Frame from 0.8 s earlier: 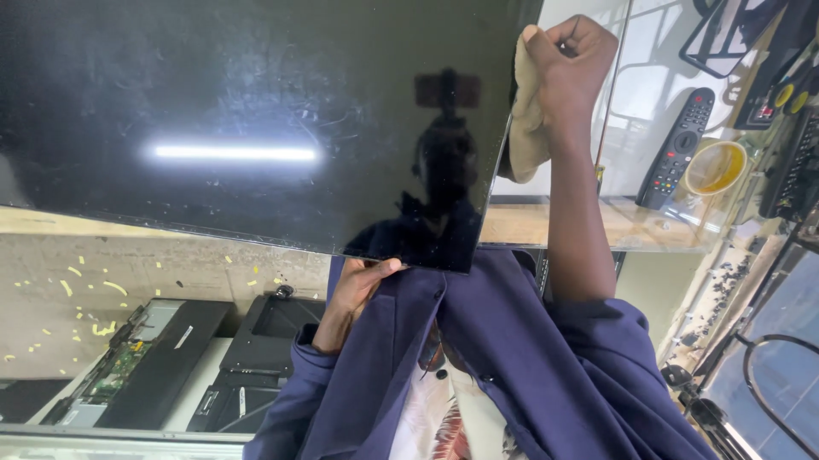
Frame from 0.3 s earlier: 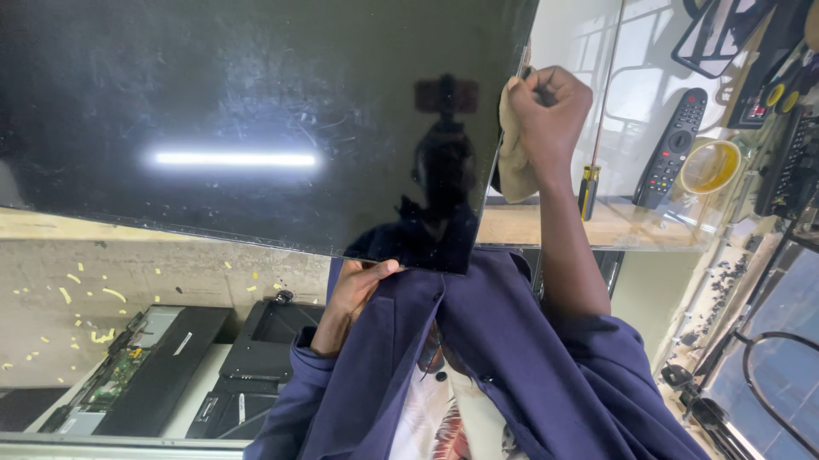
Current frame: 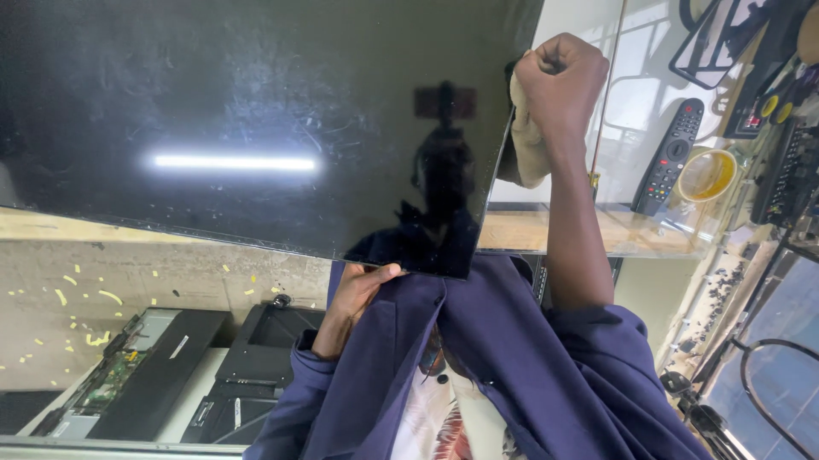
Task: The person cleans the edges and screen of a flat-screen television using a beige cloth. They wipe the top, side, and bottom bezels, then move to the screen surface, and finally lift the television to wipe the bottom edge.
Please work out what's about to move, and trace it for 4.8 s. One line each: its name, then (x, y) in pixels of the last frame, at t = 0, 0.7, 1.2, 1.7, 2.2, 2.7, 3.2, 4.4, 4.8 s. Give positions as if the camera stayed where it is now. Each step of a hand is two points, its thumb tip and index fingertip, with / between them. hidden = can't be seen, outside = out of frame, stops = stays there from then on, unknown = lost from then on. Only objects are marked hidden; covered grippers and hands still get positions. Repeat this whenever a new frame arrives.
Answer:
black flat-screen television: (258, 95) (305, 105) (275, 121) (262, 102) (264, 104) (273, 95) (267, 94) (238, 93) (237, 113)
left hand: (398, 269)/(394, 242) (400, 269)/(396, 250) (403, 277)/(395, 244) (394, 283)/(387, 257) (393, 282)/(384, 253) (397, 270)/(396, 282) (397, 269)/(398, 278) (403, 279)/(396, 249) (407, 280)/(397, 252)
right hand: (534, 62)/(536, 76) (529, 78)/(532, 92) (497, 187)/(501, 190) (514, 111)/(527, 123) (485, 190)/(496, 203) (513, 123)/(514, 139) (500, 180)/(502, 199) (500, 169)/(500, 180) (482, 227)/(489, 234)

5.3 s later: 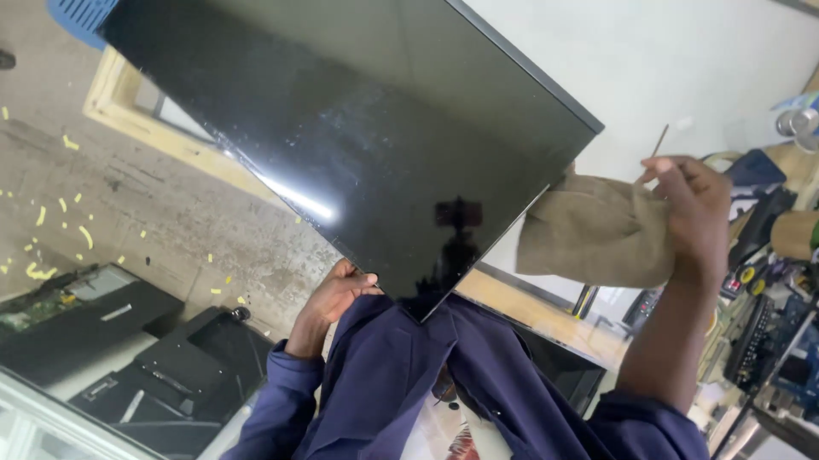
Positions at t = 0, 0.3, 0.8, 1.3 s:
black flat-screen television: (352, 115) (338, 125) (313, 93) (320, 110)
beige cloth: (596, 230) (567, 215) stops
left hand: (375, 279)/(372, 263) (321, 282)/(327, 270) (226, 183)/(237, 176) (198, 113)/(201, 111)
right hand: (653, 161)/(638, 169) (555, 122)/(550, 123) (481, 111)/(478, 106) (424, 215)/(449, 224)

